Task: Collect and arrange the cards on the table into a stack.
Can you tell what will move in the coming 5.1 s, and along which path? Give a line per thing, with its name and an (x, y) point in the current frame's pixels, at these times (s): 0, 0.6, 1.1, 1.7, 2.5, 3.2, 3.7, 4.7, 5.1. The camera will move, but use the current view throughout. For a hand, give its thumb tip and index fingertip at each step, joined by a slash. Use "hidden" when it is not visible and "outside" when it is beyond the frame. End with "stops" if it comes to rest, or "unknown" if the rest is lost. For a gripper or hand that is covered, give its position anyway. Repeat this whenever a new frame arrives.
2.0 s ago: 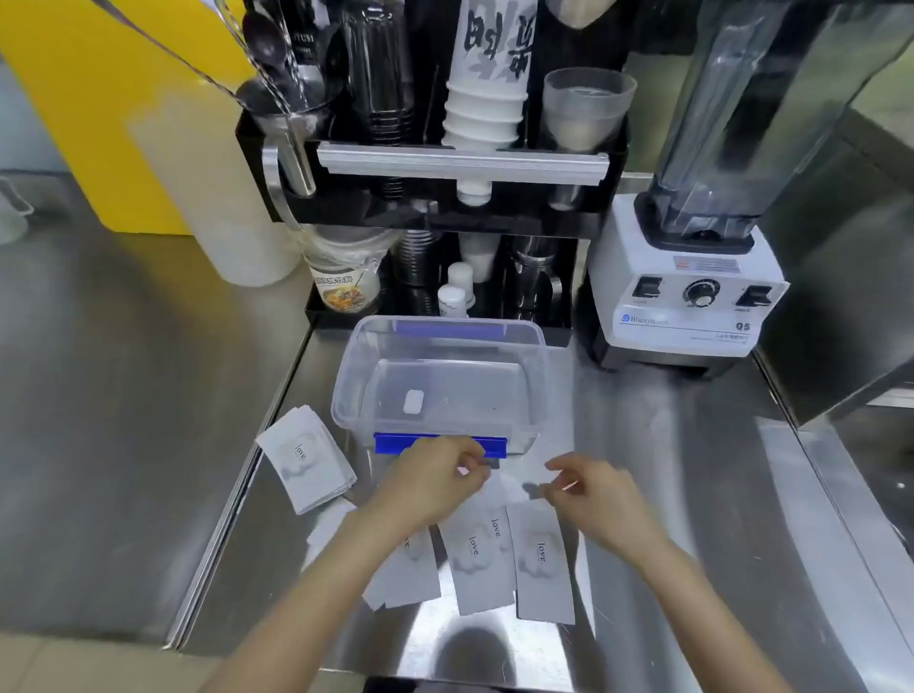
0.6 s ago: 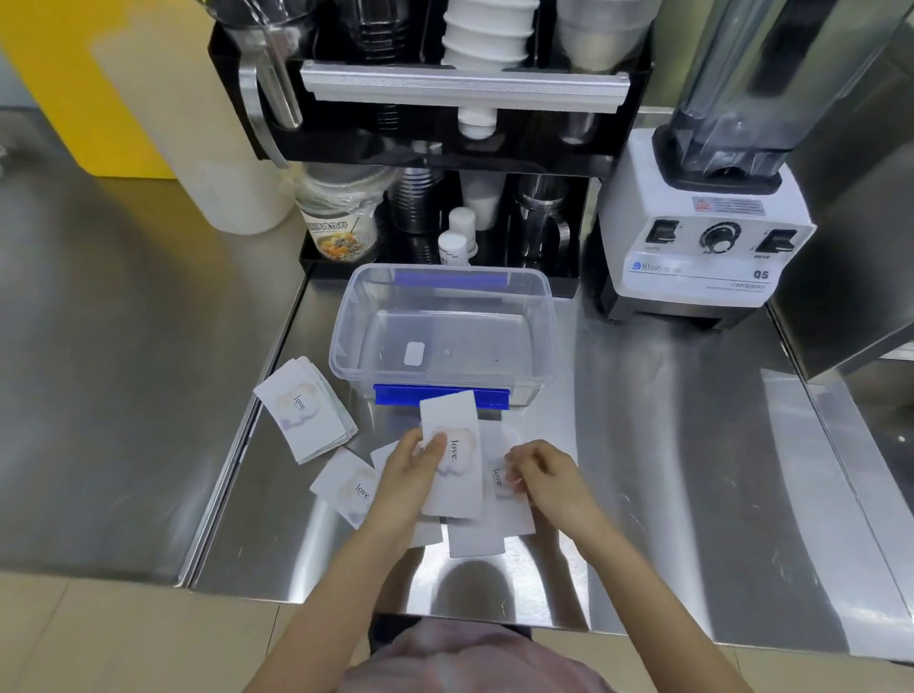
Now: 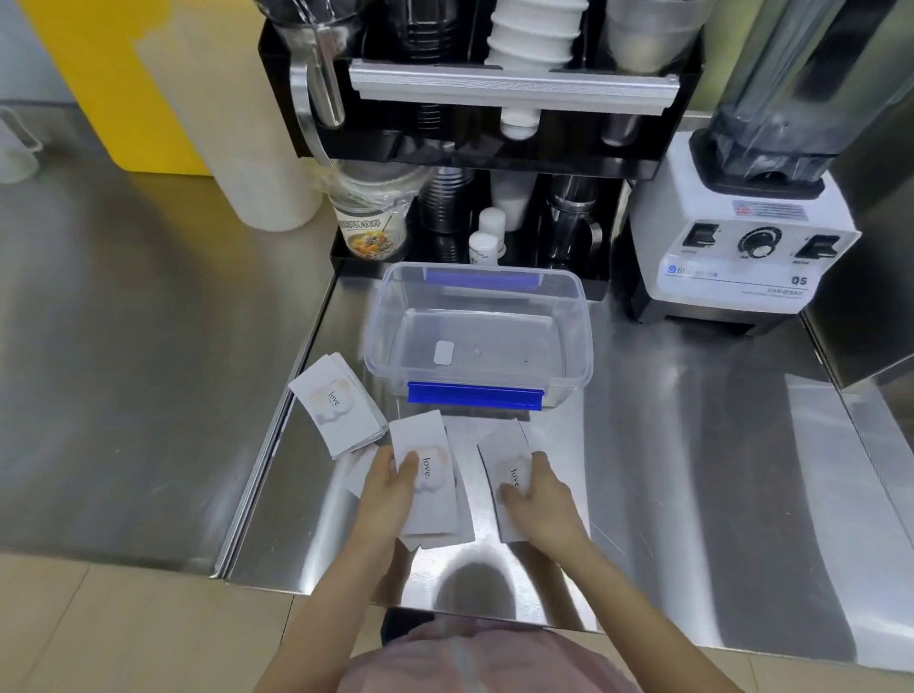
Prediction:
gathered stack of white love cards: (426, 473) (439, 490) (425, 495) (418, 501) (362, 513) (372, 508) (388, 512) (386, 517) (416, 501)
single white love card: (457, 512) (510, 473) (516, 478) (429, 478) hidden hidden hidden hidden hidden
single white love card: hidden hidden hidden hidden (426, 502) (432, 456) (401, 475) hidden hidden
single white love card: (366, 473) (366, 473) (366, 473) (366, 473) (366, 473) (366, 473) (395, 481) (452, 496) (427, 496)
left hand: (412, 449)/(421, 444) (435, 470)/(442, 456) (419, 474)/(423, 462) (403, 474)/(414, 459) (346, 495)/(356, 480) (357, 489)/(366, 474) (377, 474)/(392, 463) (380, 495)/(383, 480) (410, 478)/(414, 465)
right hand: (505, 478)/(514, 465) (482, 461)/(470, 463) (513, 474)/(531, 455) (427, 474)/(444, 465) (427, 492)/(467, 464) (470, 462)/(481, 472) (436, 494)/(447, 503) (457, 490)/(479, 457) (427, 484)/(439, 456)

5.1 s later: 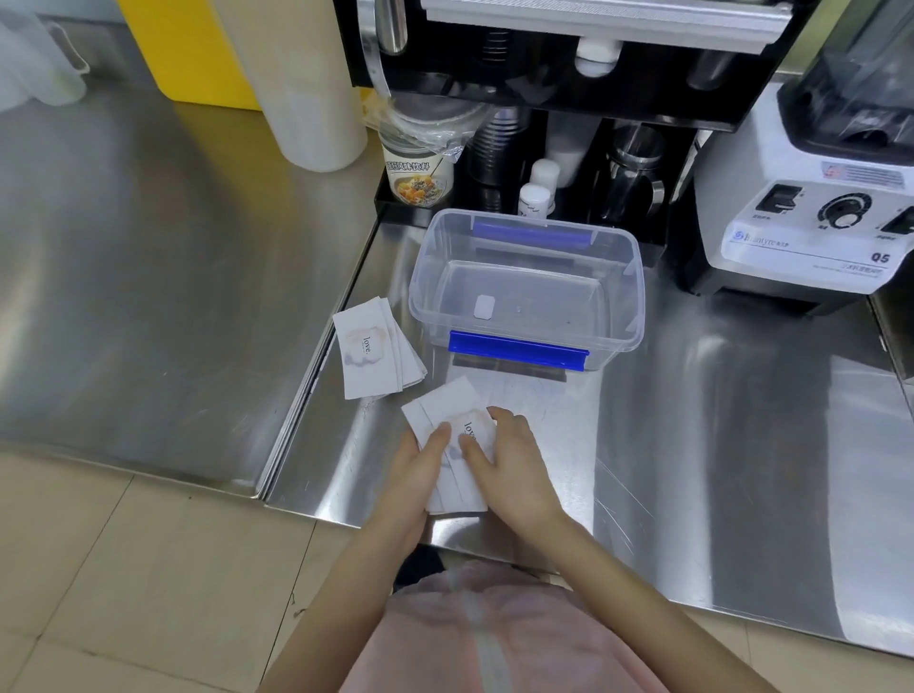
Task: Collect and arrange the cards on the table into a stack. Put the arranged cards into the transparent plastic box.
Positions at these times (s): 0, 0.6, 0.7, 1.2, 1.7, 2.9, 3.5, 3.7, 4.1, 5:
gathered stack of white love cards: (454, 446) (468, 431) (482, 434) (506, 439) (506, 434) (497, 431) (408, 380) (375, 356) (364, 338) (373, 353)
thick pile of white love cards: (376, 347) (376, 347) (376, 347) (376, 347) (376, 347) (376, 347) (376, 347) (376, 347) (376, 347) (354, 355)
left hand: (448, 424)/(451, 412) (464, 416)/(468, 398) (458, 412)/(460, 396) (493, 453)/(467, 405) (491, 443)/(475, 408) (476, 406)/(477, 386) (388, 349)/(386, 322) (359, 326)/(358, 299) (351, 310)/(348, 289) (374, 325)/(390, 330)
right hand: (465, 431)/(477, 406) (486, 449)/(489, 438) (501, 449)/(502, 433) (527, 458)/(519, 410) (547, 453)/(541, 402) (523, 431)/(516, 430) (423, 380)/(426, 376) (391, 356)/(395, 349) (380, 334)/(391, 330) (377, 361)/(393, 349)

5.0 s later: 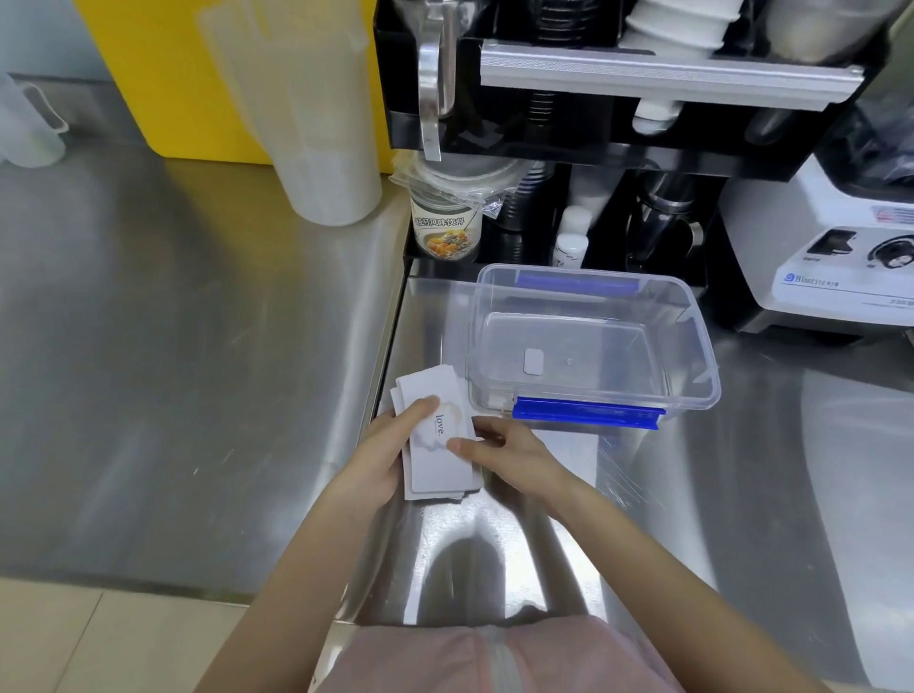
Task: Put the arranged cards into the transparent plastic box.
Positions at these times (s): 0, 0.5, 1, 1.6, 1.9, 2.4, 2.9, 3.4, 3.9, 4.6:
gathered stack of white love cards: (437, 432) (468, 460) (571, 479) (602, 487) (609, 482) (609, 479) (603, 487) (598, 487) (619, 484) (623, 433)
left hand: (438, 402)/(448, 402) (455, 436)/(451, 410) (559, 482)/(518, 429) (589, 541)/(534, 423) (600, 534)/(567, 435) (600, 522)/(538, 411) (599, 537)/(548, 431) (598, 531)/(549, 442) (601, 527)/(578, 447) (612, 445)/(560, 400)
right hand: (447, 443)/(453, 422) (482, 503)/(511, 423) (592, 516)/(596, 448) (625, 541)/(651, 436) (623, 531)/(648, 433) (626, 522)/(647, 444) (608, 514)/(612, 462) (611, 524)/(610, 455) (644, 538)/(660, 479) (648, 466)/(690, 367)

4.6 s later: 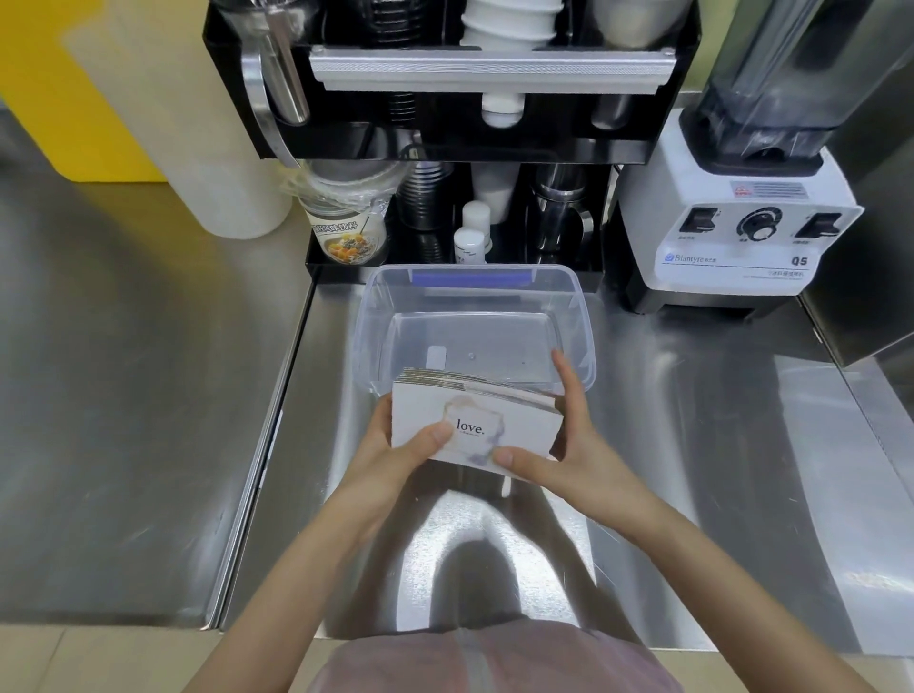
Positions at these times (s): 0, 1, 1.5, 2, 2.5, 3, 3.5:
gathered stack of white love cards: (476, 423) (488, 413) (469, 351) (446, 315) (422, 326) (405, 337) (403, 338)
left hand: (452, 435)/(435, 394) (465, 402)/(449, 372) (462, 296)/(449, 295) (426, 259)/(432, 260) (372, 300)/(371, 302) (367, 303)/(380, 301) (368, 302)/(386, 301)
right hand: (495, 453)/(532, 352) (475, 396)/(464, 338) (452, 343)/(451, 312) (433, 293)/(440, 273) (406, 306)/(425, 311) (385, 320)/(423, 322) (377, 308)/(406, 328)

